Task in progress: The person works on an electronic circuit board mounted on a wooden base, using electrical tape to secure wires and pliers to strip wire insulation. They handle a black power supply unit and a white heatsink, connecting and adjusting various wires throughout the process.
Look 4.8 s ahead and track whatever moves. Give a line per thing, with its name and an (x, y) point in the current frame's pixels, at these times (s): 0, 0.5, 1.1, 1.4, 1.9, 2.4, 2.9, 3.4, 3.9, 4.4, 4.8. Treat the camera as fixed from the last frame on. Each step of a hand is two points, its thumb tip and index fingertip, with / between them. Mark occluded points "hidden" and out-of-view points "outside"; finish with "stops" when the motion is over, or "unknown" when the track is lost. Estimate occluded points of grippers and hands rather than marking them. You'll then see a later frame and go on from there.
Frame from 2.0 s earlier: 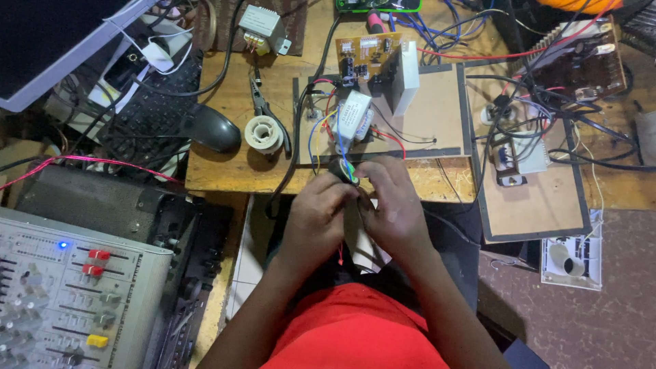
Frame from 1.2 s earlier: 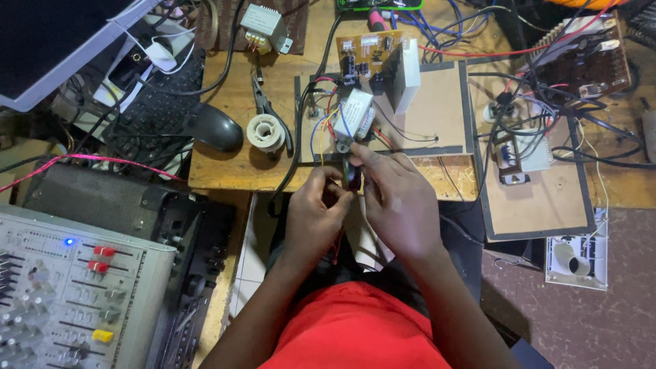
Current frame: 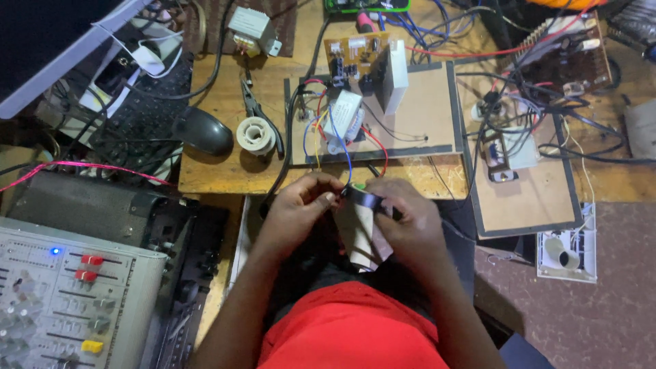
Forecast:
black electrical tape roll: (361, 196) (376, 194) (367, 199) (358, 197) (383, 204) (378, 202) (386, 197) hidden hidden hidden hidden
left hand: (334, 196)/(340, 186) (354, 190)/(354, 187) (375, 180)/(371, 170) (360, 172)/(356, 166) (366, 187)/(363, 180) (362, 188)/(360, 184) (366, 194)/(363, 186) (372, 193)/(364, 185) (350, 182)/(358, 172) (350, 177)/(349, 174) (363, 180)/(362, 173)
right hand: (376, 209)/(370, 194) (382, 196)/(371, 185) (376, 195)/(362, 177) (389, 190)/(386, 175) (398, 195)/(389, 178) (365, 216)/(366, 182) (369, 197)/(367, 179) (371, 196)/(377, 189) (349, 188)/(359, 182) (361, 188)/(352, 175) (365, 183)/(366, 173)

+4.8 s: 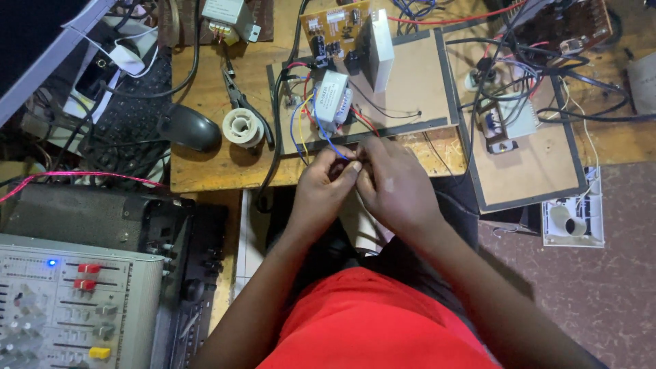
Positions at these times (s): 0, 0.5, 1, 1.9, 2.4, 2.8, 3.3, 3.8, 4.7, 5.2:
silver transformer with colored wires: (332, 98) (332, 98) (332, 98) (324, 103) (314, 105) (310, 101) (317, 109) (321, 196) (338, 114) (333, 112)
left hand: (357, 165)/(356, 158) (358, 168)/(359, 165) (357, 165)/(364, 172) (340, 181)/(341, 176) (312, 181)/(315, 172) (287, 132)/(283, 132) (333, 132)/(304, 88) (332, 210)/(324, 171) (340, 127)/(340, 90) (339, 131)/(332, 93)
right hand: (359, 167)/(359, 157) (363, 171)/(364, 165) (360, 176)/(365, 163) (549, 171)/(534, 167) (605, 110)/(613, 97) unknown

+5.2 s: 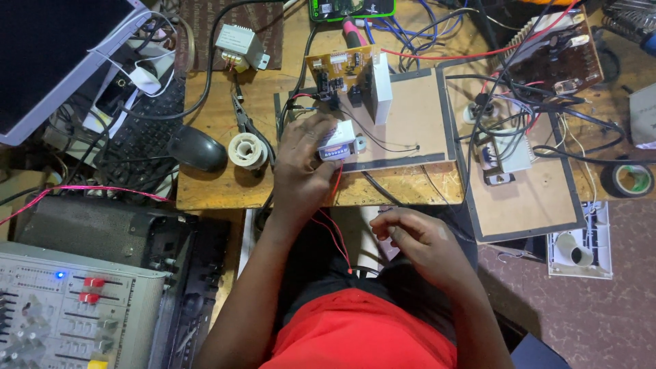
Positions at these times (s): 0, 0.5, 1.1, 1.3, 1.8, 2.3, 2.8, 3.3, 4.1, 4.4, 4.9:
left hand: (342, 159)/(336, 124) (344, 166)/(339, 116) (337, 166)/(320, 119) (347, 162)/(332, 119) (349, 161)/(337, 119) (298, 168)/(294, 136) (290, 175)/(297, 150) (291, 175)/(293, 143) (300, 186)/(296, 153) (290, 195)/(289, 166) (396, 250)/(403, 243)
right hand: (391, 229)/(376, 227) (396, 209)/(383, 207) (396, 194)/(382, 181) (373, 173)/(369, 149) (373, 173)/(369, 151) (363, 172)/(351, 131) (326, 158)/(334, 114) (401, 213)/(384, 195) (645, 150)/(639, 115) (621, 138)/(618, 124) (409, 251)/(416, 233)

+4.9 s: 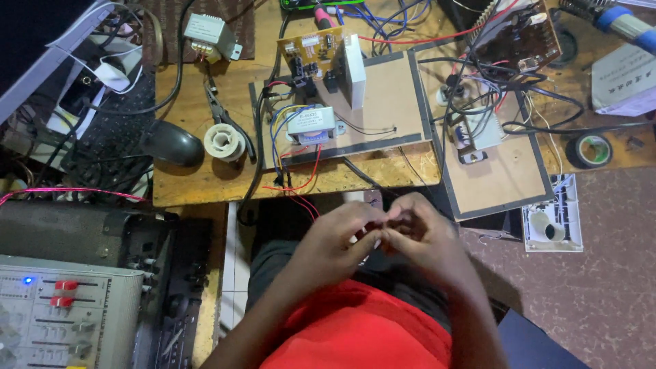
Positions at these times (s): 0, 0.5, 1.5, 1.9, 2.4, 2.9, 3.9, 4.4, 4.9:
left hand: (376, 227)/(383, 220) (347, 214)/(349, 209) (329, 208)/(333, 204) (329, 206)/(333, 201) (327, 197)/(322, 191) (327, 197)/(323, 189) (328, 215)/(330, 210) (335, 210)/(337, 196) (337, 215)/(342, 203)
right hand: (390, 231)/(396, 213) (356, 203)/(355, 208) (340, 209)/(341, 205) (339, 207)/(339, 202) (334, 204)/(331, 199) (333, 208)/(333, 200) (371, 242)/(362, 256) (384, 199)/(374, 200) (410, 170)/(409, 166)

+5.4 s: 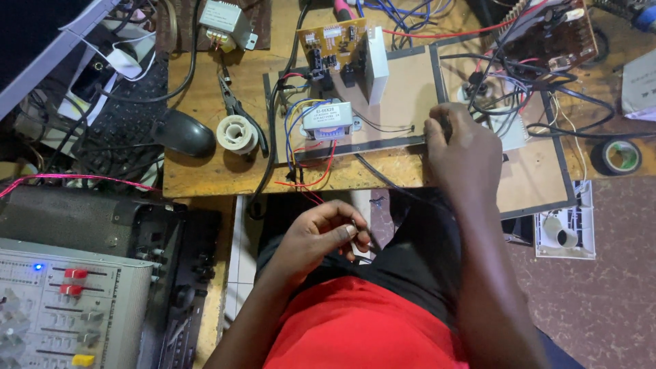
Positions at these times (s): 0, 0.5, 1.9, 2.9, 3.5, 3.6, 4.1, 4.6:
left hand: (356, 229)/(365, 220) (374, 213)/(375, 203) (349, 171)/(354, 155) (341, 182)/(349, 173) (338, 183)/(350, 174) stops
right hand: (433, 121)/(437, 113) (377, 210)/(378, 199) (361, 121)/(359, 113) (353, 121)/(364, 123) (360, 127)/(366, 125) (366, 129)/(361, 125) (369, 128)/(364, 131) (363, 131)/(362, 136)

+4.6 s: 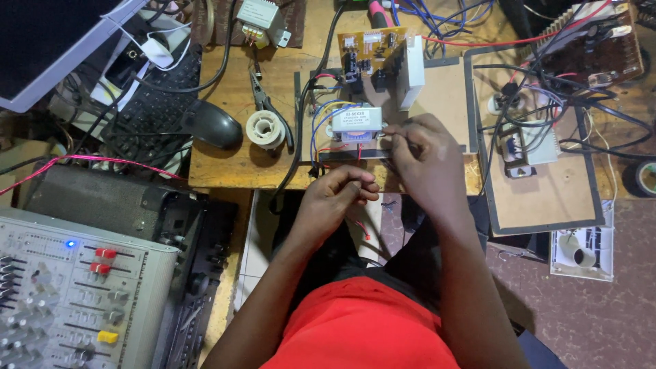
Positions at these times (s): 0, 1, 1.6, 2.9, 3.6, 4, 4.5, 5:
white solder spool: (265, 129) (265, 129) (265, 129) (265, 129) (238, 107) (227, 98) stops
left hand: (358, 184)/(371, 177) (342, 163)/(323, 101) (345, 169)/(331, 98) (317, 163)/(314, 150) (297, 131)/(296, 123) (306, 106)/(307, 94) (307, 105)/(307, 85) (310, 167)/(313, 155)
right hand: (392, 139)/(391, 143) (472, 168)/(476, 144) (482, 162)/(481, 137) (403, 191)/(390, 174) (353, 167)/(338, 159) (357, 169)/(341, 164) (357, 168)/(341, 164) (383, 155)/(383, 147)

